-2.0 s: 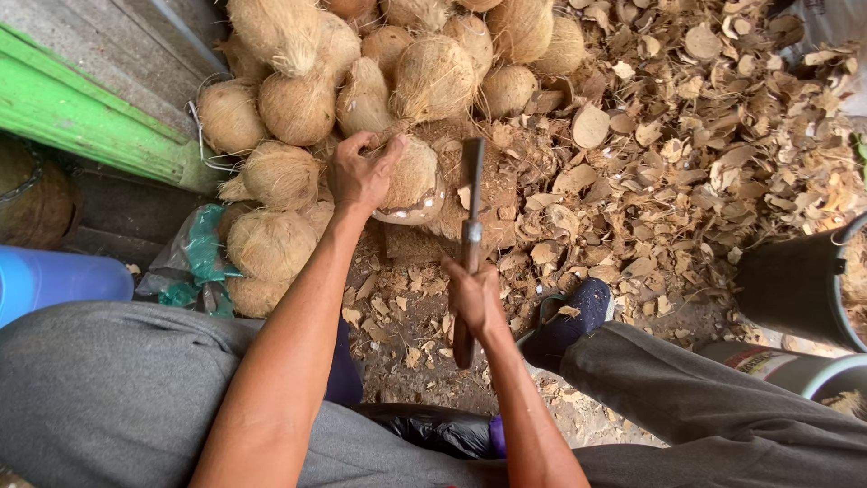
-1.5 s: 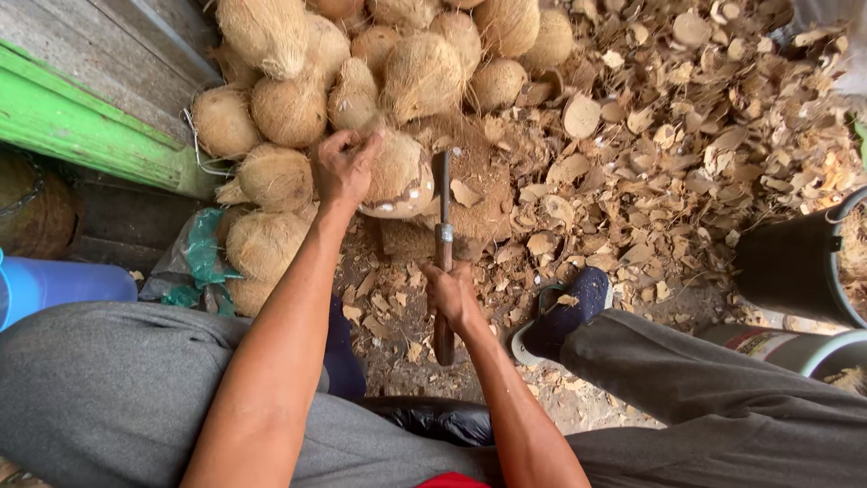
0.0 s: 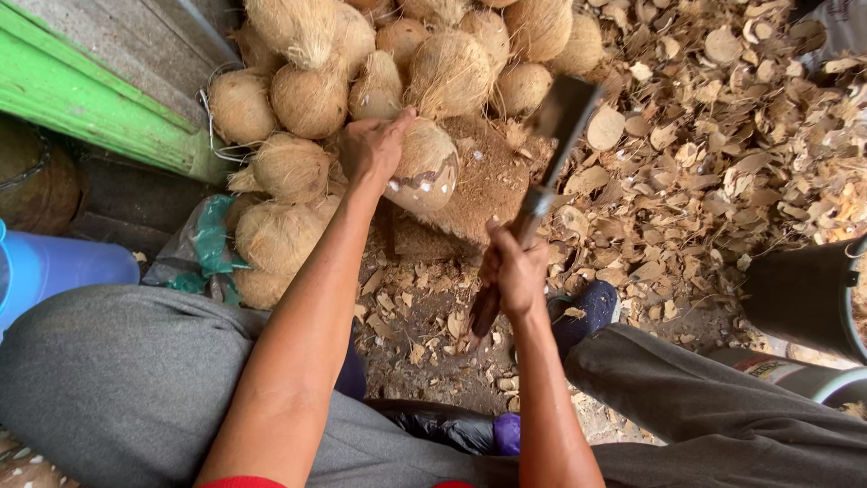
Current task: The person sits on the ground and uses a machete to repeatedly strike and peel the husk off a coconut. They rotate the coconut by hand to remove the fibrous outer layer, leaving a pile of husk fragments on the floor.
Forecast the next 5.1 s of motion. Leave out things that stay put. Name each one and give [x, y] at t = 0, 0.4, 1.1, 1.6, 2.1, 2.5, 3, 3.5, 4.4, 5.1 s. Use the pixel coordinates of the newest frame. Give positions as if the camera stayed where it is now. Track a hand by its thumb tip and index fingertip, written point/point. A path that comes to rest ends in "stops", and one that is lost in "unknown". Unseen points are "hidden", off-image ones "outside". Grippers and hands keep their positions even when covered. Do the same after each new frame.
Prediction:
machete with wooden handle: [536, 203] [491, 213] [470, 230] [492, 217] [489, 218] [496, 215] [474, 226] [495, 207] [474, 226] [478, 250]
partly peeled coconut: [419, 165] [414, 170] [421, 178] [423, 172] [415, 175] [417, 175] [421, 176] [417, 172] [414, 168] [401, 179]
left hand: [401, 113]/[387, 153] [405, 114]/[397, 139] [416, 119]/[403, 144] [425, 124]/[407, 152] [405, 126]/[387, 129] [417, 126]/[397, 131] [418, 131]/[406, 137] [411, 131]/[404, 142] [415, 129]/[400, 137] [400, 135]/[381, 135]
right hand: [488, 234]/[493, 256] [452, 244]/[458, 267] [445, 248]/[445, 253] [457, 243]/[462, 270] [467, 237]/[473, 248] [465, 234]/[468, 253] [452, 241]/[457, 265] [463, 244]/[467, 271] [453, 256]/[457, 274] [462, 268]/[463, 269]

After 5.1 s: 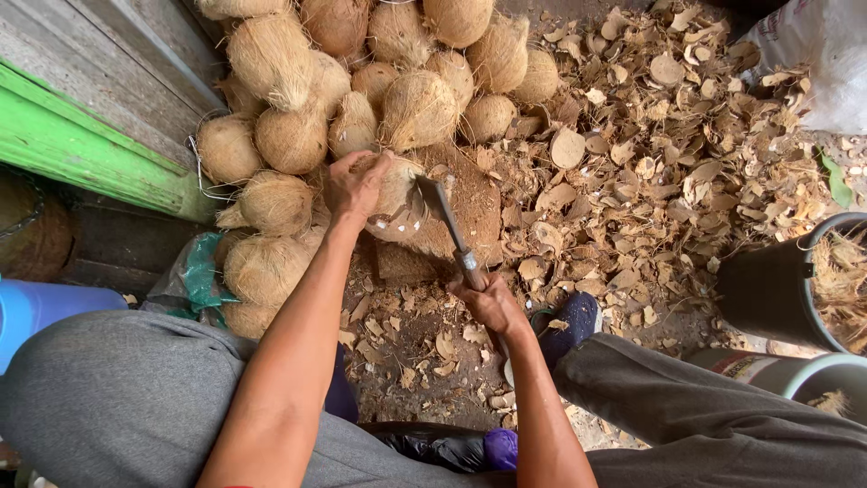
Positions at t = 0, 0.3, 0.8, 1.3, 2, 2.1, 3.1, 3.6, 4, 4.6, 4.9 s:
machete with wooden handle: [467, 262] [469, 233] [454, 247] [451, 249] [455, 252] [460, 257] [510, 226] [500, 239] [496, 238] [551, 228] [517, 225]
partly peeled coconut: [390, 198] [401, 199] [398, 198] [394, 189] [409, 199] [414, 201] [416, 196] [431, 198] [432, 199] [427, 201] [430, 192]
left hand: [387, 157]/[369, 157] [405, 159]/[374, 160] [401, 154]/[372, 156] [424, 184]/[360, 147] [425, 179]/[368, 170] [431, 182]/[372, 170] [421, 156]/[387, 158] [445, 147]/[422, 148] [448, 153]/[425, 145] [437, 154]/[421, 155] [437, 151]/[416, 150]
right hand: [453, 279]/[455, 281] [447, 256]/[457, 280] [435, 269]/[445, 283] [433, 267]/[445, 287] [444, 269]/[453, 288] [441, 271]/[450, 291] [489, 246]/[491, 255] [483, 248]/[491, 272] [479, 247]/[482, 270] [507, 234]/[505, 260] [480, 247]/[486, 271]

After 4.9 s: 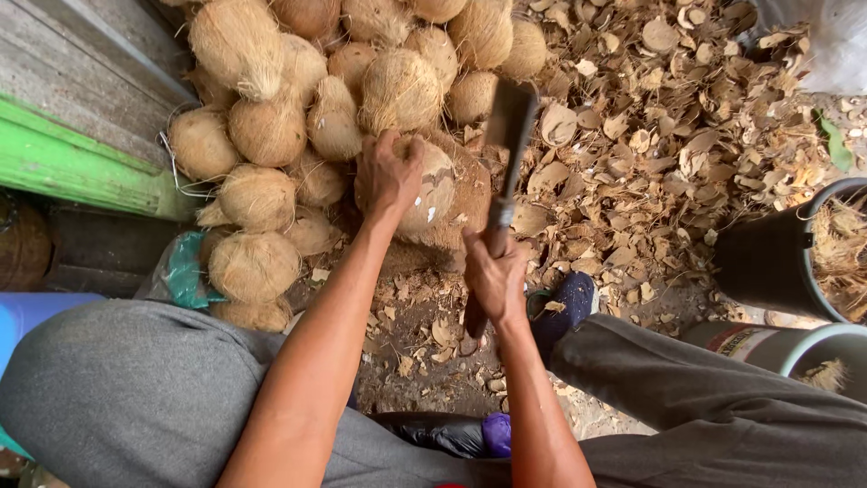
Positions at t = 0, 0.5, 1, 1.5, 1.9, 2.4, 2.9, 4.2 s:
machete with wooden handle: [501, 214] [497, 225] [487, 230] [477, 223] [454, 244] [485, 222] [498, 211] [455, 228]
partly peeled coconut: [413, 186] [409, 189] [393, 204] [396, 195] [394, 193] [393, 188] [400, 183] [400, 189]
left hand: [417, 143]/[396, 143] [415, 143]/[393, 143] [376, 161]/[368, 153] [393, 167]/[360, 157] [385, 153]/[354, 151] [396, 144]/[367, 144] [404, 137]/[386, 137] [402, 144]/[390, 141]
right hand: [465, 238]/[473, 263] [462, 239]/[466, 263] [466, 245]/[478, 269] [450, 251]/[455, 272] [440, 270]/[449, 277] [463, 245]/[472, 268] [456, 240]/[462, 261] [437, 254]/[447, 273]

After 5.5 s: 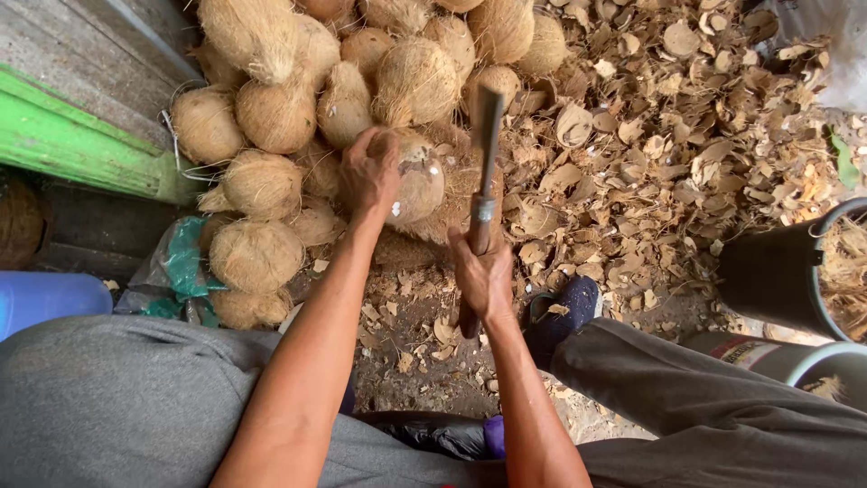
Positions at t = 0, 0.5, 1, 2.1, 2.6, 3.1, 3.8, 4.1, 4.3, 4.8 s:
machete with wooden handle: [482, 213] [474, 218] [458, 231] [461, 231] [499, 218] [475, 220] [469, 227] [506, 218] [480, 220] [501, 210]
left hand: [387, 138]/[374, 137] [388, 134]/[371, 132] [403, 149]/[365, 130] [393, 147]/[356, 141] [407, 160]/[354, 130] [417, 196]/[384, 129] [413, 126]/[397, 127] [405, 130]/[402, 138] stops
right hand: [456, 238]/[465, 259] [453, 242]/[457, 259] [438, 255]/[444, 271] [440, 260]/[443, 268] [488, 244]/[491, 263] [465, 241]/[473, 254] [452, 247]/[462, 271] [464, 239]/[469, 260] [456, 243]/[463, 266] [464, 235]/[472, 264]

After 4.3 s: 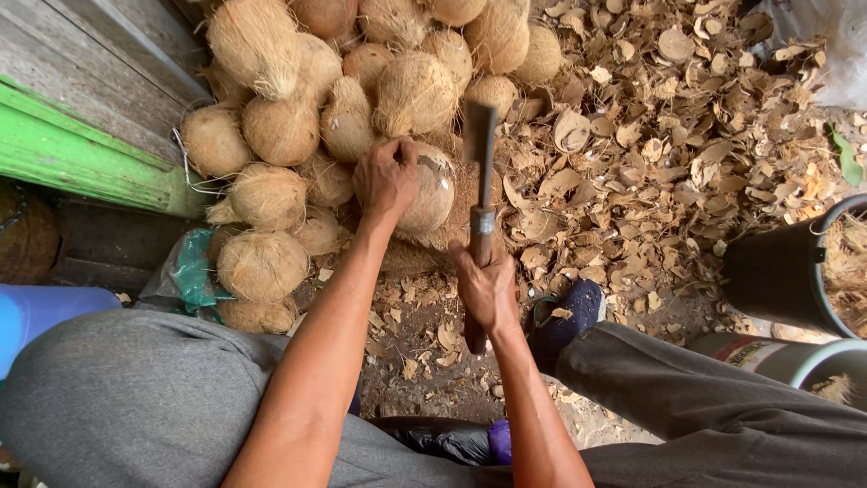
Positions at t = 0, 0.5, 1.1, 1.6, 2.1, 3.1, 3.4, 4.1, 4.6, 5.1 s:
machete with wooden handle: [482, 226] [503, 216] [469, 232] [481, 239] [471, 244] [485, 231] [459, 243] [483, 223] [486, 220] [464, 236]
left hand: [408, 142]/[410, 153] [411, 145]/[407, 151] [409, 142]/[412, 151] [416, 141]/[412, 142] [421, 157]/[387, 140] [415, 152]/[382, 140] [414, 163]/[376, 147] [412, 153]/[397, 140] [408, 150]/[397, 137] [433, 175]/[396, 138]
right hand: [459, 249]/[467, 271] [467, 240]/[476, 269] [448, 250]/[449, 272] [455, 249]/[460, 270] [450, 260]/[463, 265] [449, 248]/[454, 269] [441, 267]/[449, 273] [456, 245]/[458, 269] [460, 237]/[463, 257] [441, 259]/[447, 276]

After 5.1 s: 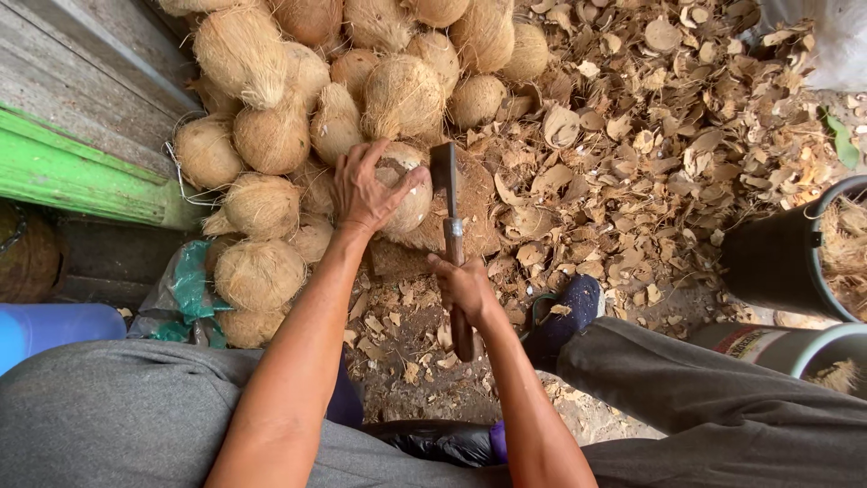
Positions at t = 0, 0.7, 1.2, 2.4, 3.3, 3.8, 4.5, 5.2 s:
machete with wooden handle: [455, 235] [462, 237] [453, 241] [538, 220] [476, 221] [500, 206] [461, 245] [462, 233]
left hand: [421, 175]/[384, 139] [401, 179]/[365, 135] [397, 162]/[342, 155] [417, 208]/[377, 138] [401, 146]/[392, 147] [397, 150]/[389, 150] [388, 142]/[384, 147] [391, 152]/[386, 150]
right hand: [433, 259]/[440, 276] [441, 257]/[446, 269] [436, 264]/[444, 276] [510, 235]/[510, 247] [449, 242]/[455, 265] [457, 237]/[461, 256] [448, 248]/[453, 266] [444, 244]/[451, 261]

